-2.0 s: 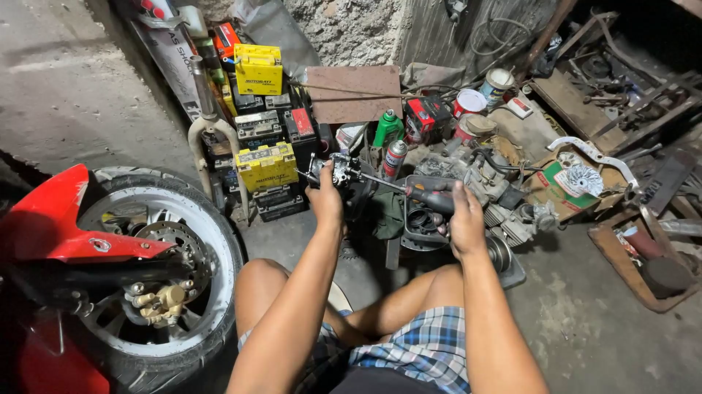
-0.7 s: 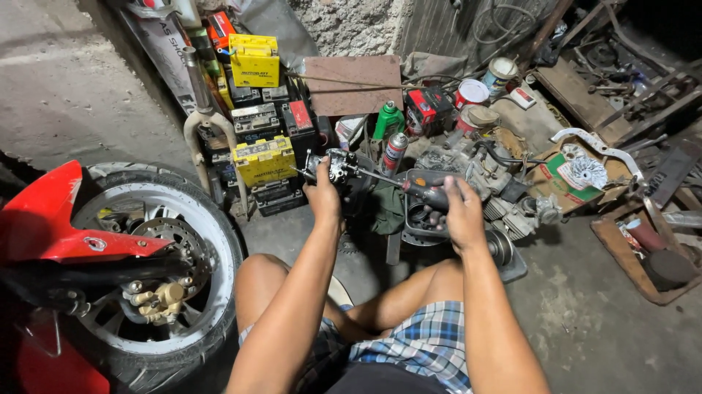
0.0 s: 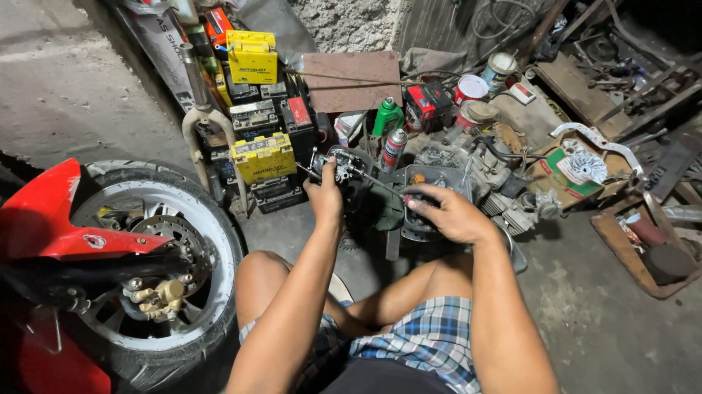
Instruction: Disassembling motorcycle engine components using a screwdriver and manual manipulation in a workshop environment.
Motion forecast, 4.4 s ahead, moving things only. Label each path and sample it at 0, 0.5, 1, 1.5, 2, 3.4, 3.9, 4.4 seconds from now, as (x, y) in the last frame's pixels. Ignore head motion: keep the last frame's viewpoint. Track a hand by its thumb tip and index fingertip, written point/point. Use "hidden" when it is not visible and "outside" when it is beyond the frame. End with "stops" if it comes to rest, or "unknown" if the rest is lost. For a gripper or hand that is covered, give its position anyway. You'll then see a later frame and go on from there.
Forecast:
metal carburetor: (338, 166) (362, 162) (375, 162) (379, 160) (382, 156) (378, 191) (368, 192) (378, 176)
screwdriver with black and red handle: (406, 197) (405, 182) (413, 173) (419, 170) (418, 163) (418, 201) (419, 235) (426, 216)
left hand: (331, 162)/(312, 180) (361, 154)/(338, 172) (368, 154)/(365, 174) (374, 142)/(381, 162) (376, 140)/(383, 161) (370, 178)/(363, 192) (360, 183)/(357, 192) (366, 173)/(358, 186)
right hand: (410, 204)/(402, 191) (400, 185)/(395, 178) (408, 174)/(401, 164) (408, 169)/(405, 158) (406, 167)/(408, 158) (401, 192)/(416, 206) (396, 193)/(396, 210) (405, 174)/(406, 191)

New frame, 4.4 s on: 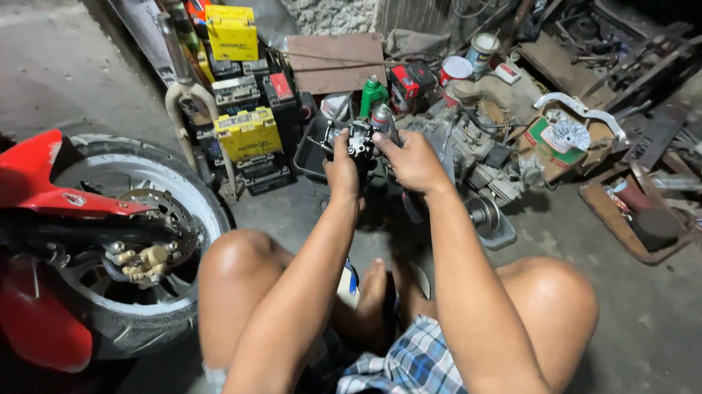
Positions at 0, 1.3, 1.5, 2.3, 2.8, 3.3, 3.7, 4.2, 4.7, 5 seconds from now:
metal carburetor: (354, 138) (339, 93) (343, 85) (344, 98) (345, 106) (337, 104) (345, 105) stops
screwdriver with black and red handle: (404, 175) (395, 117) (394, 118) (395, 101) (391, 108) stops
left hand: (341, 133)/(337, 153) (341, 78)/(319, 118) (343, 66)/(315, 106) (337, 81)/(351, 100) (338, 90)/(337, 117) (332, 87)/(330, 114) (338, 90)/(335, 117) (341, 89)/(338, 113) stops
right hand: (381, 134)/(382, 151) (356, 96)/(363, 95) (364, 90)/(364, 105) (368, 102)/(365, 102) (366, 109)/(363, 111) (357, 105)/(355, 106) (368, 100)/(364, 116) (359, 112)/(359, 106) (363, 110)/(363, 105) (366, 109)/(364, 104)

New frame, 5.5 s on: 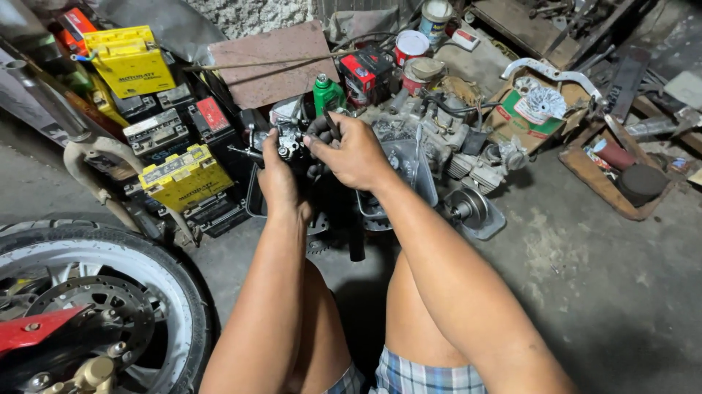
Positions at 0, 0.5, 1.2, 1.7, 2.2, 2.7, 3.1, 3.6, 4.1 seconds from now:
metal carburetor: (285, 141) (286, 141) (288, 140) (288, 138) (287, 138) (269, 139) (292, 141) (271, 141) (282, 137)
screwdriver with black and red handle: (336, 131) (335, 132) (339, 131) (341, 130) (340, 130) (335, 168) (346, 175) (337, 165) (349, 160)
left hand: (276, 127)/(289, 145) (276, 127)/(287, 147) (273, 129)/(278, 150) (274, 129)/(280, 151) (273, 125)/(280, 151) (257, 125)/(275, 140) (277, 125)/(273, 156) (255, 130)/(260, 159) (266, 129)/(268, 155)
right hand: (309, 140)/(306, 136) (310, 139)/(307, 136) (304, 136)/(306, 146) (305, 136)/(308, 132) (303, 133)/(305, 135) (287, 128)/(292, 131) (314, 132)/(318, 139) (289, 132)/(296, 136) (295, 129)/(304, 135)

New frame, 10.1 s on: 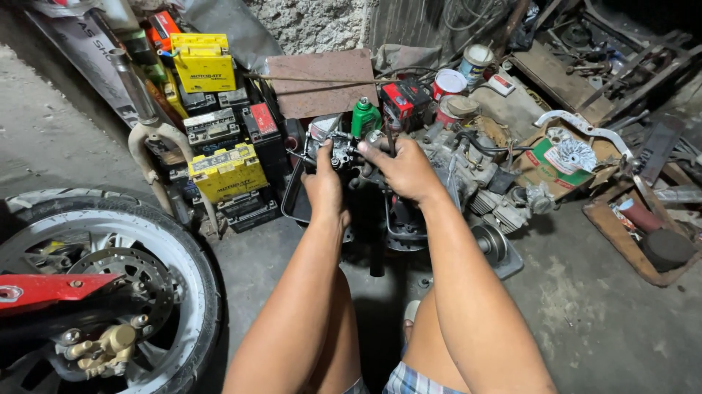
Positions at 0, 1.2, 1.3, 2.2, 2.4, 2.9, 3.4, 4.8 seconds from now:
left hand: (325, 145)/(315, 167) (327, 145)/(316, 168) (326, 146)/(315, 168) (324, 146)/(314, 168) (324, 149)/(315, 171) (326, 145)/(317, 169) (328, 143)/(318, 166) (310, 135)/(329, 140)
right hand: (357, 146)/(357, 158) (356, 161)/(362, 152) (364, 147)/(366, 161) (361, 148)/(361, 164) (365, 157)/(365, 154) (367, 148)/(369, 161) (355, 161)/(359, 152) (380, 137)/(376, 154)

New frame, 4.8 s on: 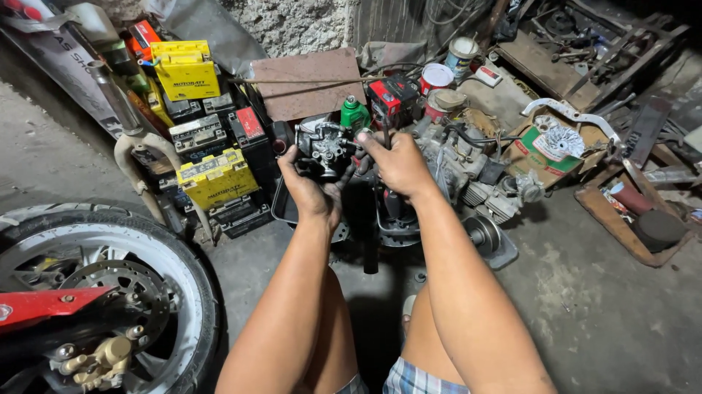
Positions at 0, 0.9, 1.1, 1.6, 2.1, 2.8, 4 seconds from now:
metal carburetor: (325, 150) (325, 152) (322, 151) (321, 153) (321, 154) (320, 154) (338, 155)
left hand: (293, 136)/(313, 140) (288, 131)/(317, 138) (285, 134)/(315, 139) (285, 132)/(314, 139) (286, 131)/(314, 138) (285, 131)/(313, 137) (301, 138)/(329, 133)
right hand: (365, 135)/(363, 152) (350, 146)/(353, 152) (347, 158)/(351, 145) (352, 142)/(354, 147) (351, 140)/(353, 156) (354, 143)/(355, 156) (366, 133)/(369, 149)

